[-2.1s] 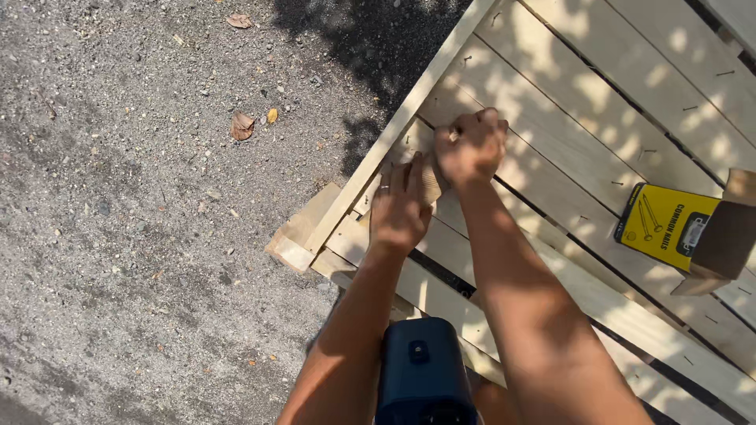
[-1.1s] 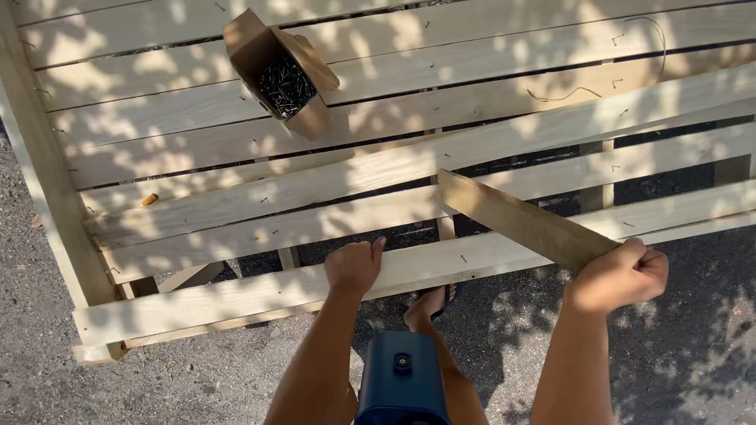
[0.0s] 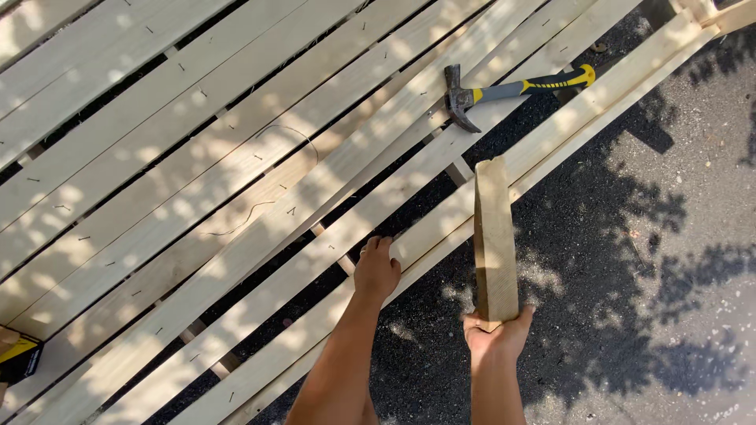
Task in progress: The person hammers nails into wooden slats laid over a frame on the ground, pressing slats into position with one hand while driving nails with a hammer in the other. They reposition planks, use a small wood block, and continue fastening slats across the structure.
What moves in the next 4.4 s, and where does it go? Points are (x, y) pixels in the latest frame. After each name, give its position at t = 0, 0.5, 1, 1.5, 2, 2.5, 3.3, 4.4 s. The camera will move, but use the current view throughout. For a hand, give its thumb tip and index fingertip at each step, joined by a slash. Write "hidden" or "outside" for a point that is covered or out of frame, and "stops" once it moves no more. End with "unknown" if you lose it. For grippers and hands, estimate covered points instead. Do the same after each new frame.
short wood block: (496, 242) (573, 242) (641, 181) (676, 21) outside (563, 28) (573, 29) (579, 14)
yellow and gray claw hammer: (508, 90) (508, 90) (508, 90) (498, 90) (485, 66) (478, 60) stops
long pale wooden slat: (413, 246) (462, 215) (450, 207) (424, 241) stops
left hand: (395, 257)/(391, 233) (442, 217)/(419, 236) (412, 217)/(396, 237) (533, 119)/(525, 84) (504, 68)/(491, 45) (556, 35)/(528, 33) (535, 7)/outside (545, 25)/(514, 15)
right hand: (534, 304)/(504, 290) (596, 302)/(573, 287) (686, 235)/(669, 233) (701, 4)/(731, 3) outside outside outside outside

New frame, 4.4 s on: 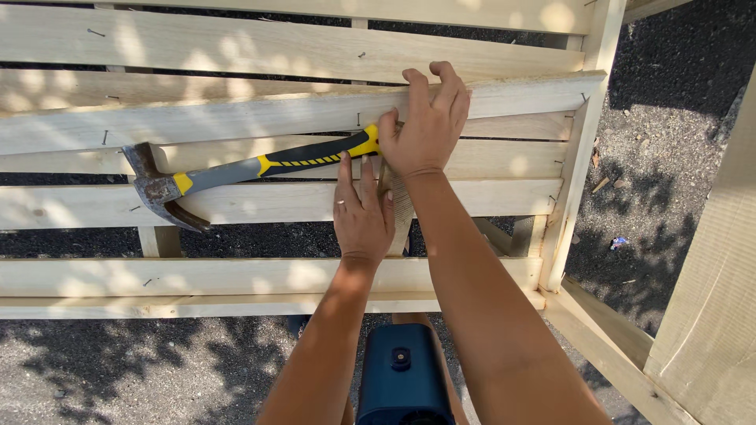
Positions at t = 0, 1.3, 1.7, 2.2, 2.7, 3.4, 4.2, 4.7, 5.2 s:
short wood block: (400, 213) (540, 208) (537, 204) (541, 197) (540, 211) (527, 208) (526, 217) (531, 233) (534, 245)
long pale wooden slat: (118, 205) (118, 205) (118, 205) (118, 205) (118, 205) (118, 205) (118, 205) (249, 205) (255, 202)
left hand: (390, 185)/(365, 147) (560, 208)/(517, 135) (557, 213)/(514, 137) (568, 195)/(513, 138) (557, 181)/(519, 130) (497, 251)/(483, 256) (459, 207)/(450, 209) (432, 183)/(428, 183) (429, 181)/(430, 185)
right hand: (391, 102)/(404, 60) (539, 117)/(547, 88) (538, 118)/(544, 97) (529, 109)/(541, 91) (536, 104)/(543, 89) (537, 124)/(537, 116) (572, 176)/(574, 184) (584, 214)/(592, 228) (590, 223)/(594, 239)

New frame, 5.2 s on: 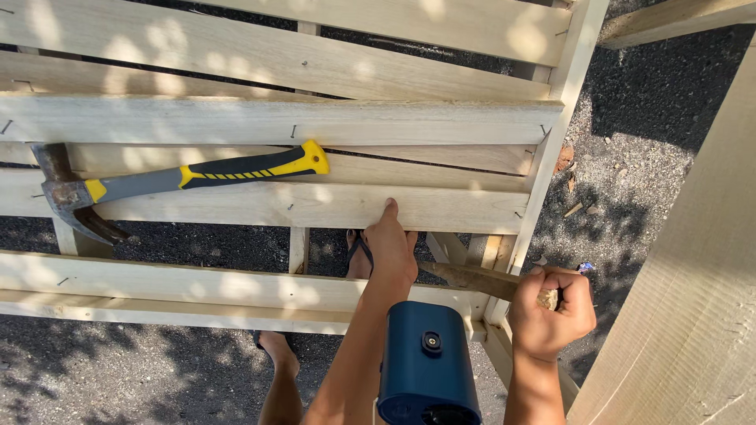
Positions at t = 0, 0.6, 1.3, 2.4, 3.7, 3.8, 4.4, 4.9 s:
short wood block: (482, 281) (478, 278) (489, 259) (485, 235) (516, 251) (508, 251) (489, 255) (486, 257)
long pale wooden slat: (201, 204) (189, 150) (198, 185) (254, 159) stops
left hand: (389, 199)/(393, 200) (382, 172)/(394, 182) (351, 157)/(367, 147) (493, 247)/(473, 240) (507, 245)/(486, 247) (477, 212)/(475, 224) (463, 263)/(440, 279) (459, 257)/(443, 271)
right hand: (539, 267)/(540, 284) (535, 264)/(540, 280) (540, 241)/(546, 258) (493, 153)/(505, 151) (591, 176)/(582, 188) (584, 178)/(582, 193) (552, 206)/(545, 218) (540, 190)/(540, 200)

